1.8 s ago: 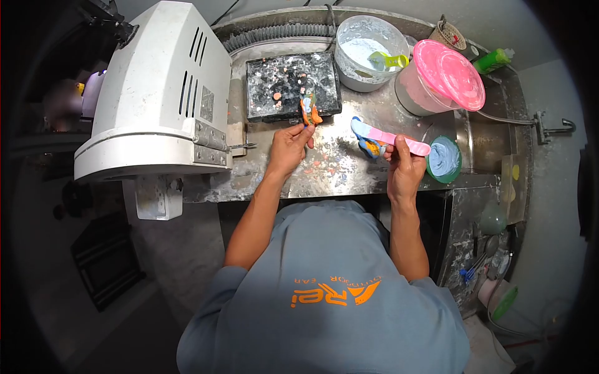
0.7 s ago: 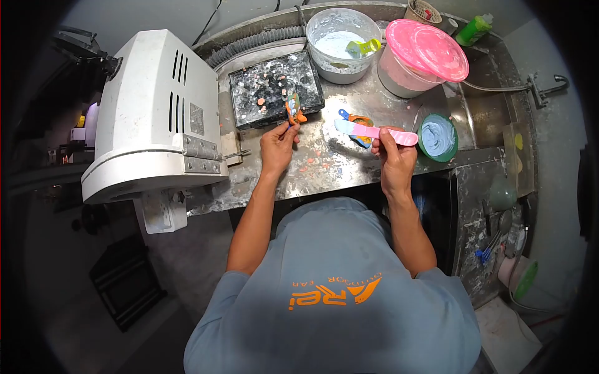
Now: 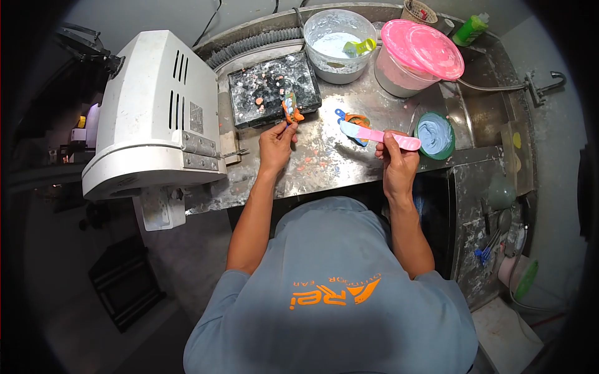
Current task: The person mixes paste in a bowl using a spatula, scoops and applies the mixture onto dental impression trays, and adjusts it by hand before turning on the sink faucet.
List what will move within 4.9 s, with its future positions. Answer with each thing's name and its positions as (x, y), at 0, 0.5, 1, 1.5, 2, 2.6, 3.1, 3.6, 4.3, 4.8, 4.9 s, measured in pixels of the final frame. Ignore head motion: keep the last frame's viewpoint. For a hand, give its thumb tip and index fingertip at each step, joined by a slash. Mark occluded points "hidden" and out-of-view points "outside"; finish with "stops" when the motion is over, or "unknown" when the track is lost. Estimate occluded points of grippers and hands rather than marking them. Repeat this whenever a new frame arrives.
pink spatula: (379, 136) (379, 136) (371, 128) (304, 104) (299, 118) (310, 107) (301, 116) (343, 104) (450, 144) (445, 149) (444, 149)
right hand: (388, 134)/(385, 134) (387, 134)/(383, 134) (383, 125)/(376, 125) (306, 108)/(310, 103) (299, 121)/(303, 116) (311, 111)/(315, 106) (299, 118)/(304, 115) (357, 106)/(356, 103) (451, 142)/(453, 142) (447, 146)/(447, 147) (447, 146)/(445, 146)

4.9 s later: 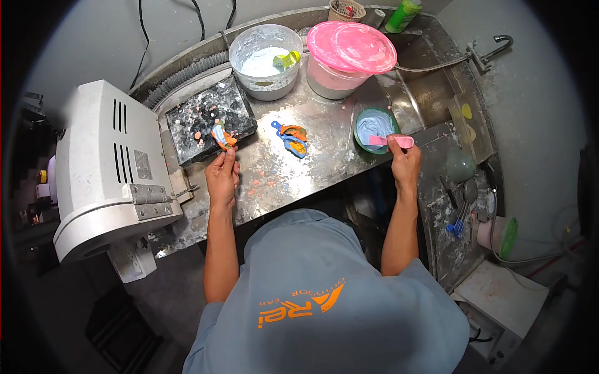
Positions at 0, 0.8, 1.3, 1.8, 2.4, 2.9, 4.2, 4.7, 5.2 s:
pink spatula: (389, 141) (346, 124) (240, 131) (248, 144) (310, 118) (388, 140) stops
large pink lid: (352, 48) (352, 48) (352, 48) (352, 48) (352, 48) (352, 48) (275, 41) (271, 47) (271, 47)
right hand: (391, 138)/(390, 138) (362, 120)/(355, 120) (246, 130)/(248, 129) (251, 141)/(254, 142) (330, 111)/(326, 112) (411, 119)/(429, 121) (287, 48)/(306, 39) (294, 60)/(321, 41) (410, 125)/(417, 111)

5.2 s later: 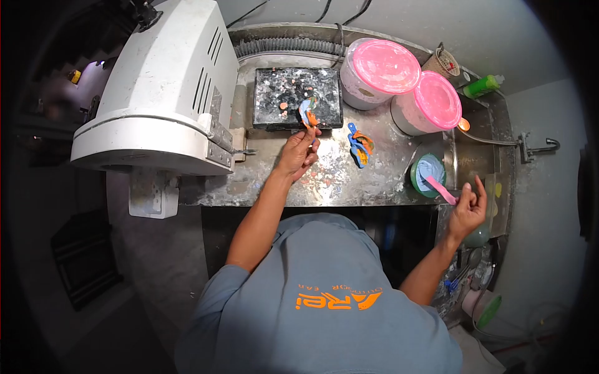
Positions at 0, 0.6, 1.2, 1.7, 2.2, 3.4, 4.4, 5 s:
pink spatula: (440, 188) (440, 188) (440, 188) (441, 191) (434, 190) (330, 131) (347, 122) (396, 130)
right hand: (467, 185)/(476, 176) (474, 214)/(481, 210) (463, 199)/(454, 200) (446, 189)/(446, 192) (441, 188)/(437, 191) (337, 150)/(341, 140) (361, 142)/(360, 130) (408, 151)/(411, 142)

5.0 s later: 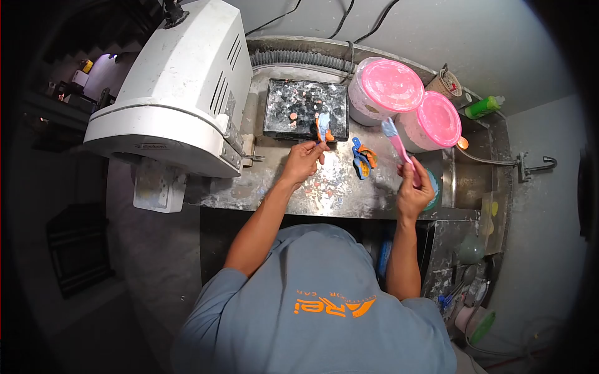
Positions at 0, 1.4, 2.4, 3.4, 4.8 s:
pink spatula: (398, 145) (419, 201) stops
orange impression tray with blue paste: (324, 128) (316, 131) (387, 194) (383, 202) (402, 222)
blue impression tray with yellow-orange mold: (361, 165) (361, 165) (361, 165) (362, 169) (367, 180)
left hand: (325, 145)/(328, 153) (321, 147)/(324, 154) (382, 203)/(385, 211) (356, 169)/(368, 162) (360, 183)/(365, 173)
right hand: (408, 165)/(411, 157) (452, 204)/(453, 203) (373, 218)/(372, 214) (378, 221)/(375, 225) (396, 239)/(394, 238)

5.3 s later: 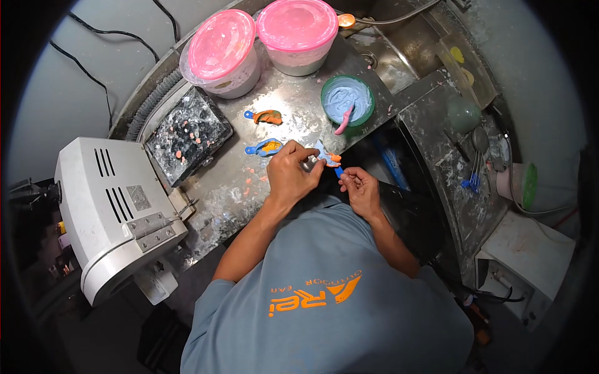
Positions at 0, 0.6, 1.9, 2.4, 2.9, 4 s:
orange impression tray with blue paste: (328, 157) (320, 158) (312, 159) (358, 159) (428, 141) (455, 127)
left hand: (321, 161)/(316, 151) (314, 162)/(308, 158) (292, 148)/(293, 153) (416, 39)/(417, 43) (430, 30)/(424, 24) outside/(434, 1)
right hand: (342, 174)/(341, 176) (339, 172)/(337, 172) (337, 171)/(333, 172) (378, 174)/(375, 174) (442, 160)/(437, 159) (464, 146)/(461, 145)

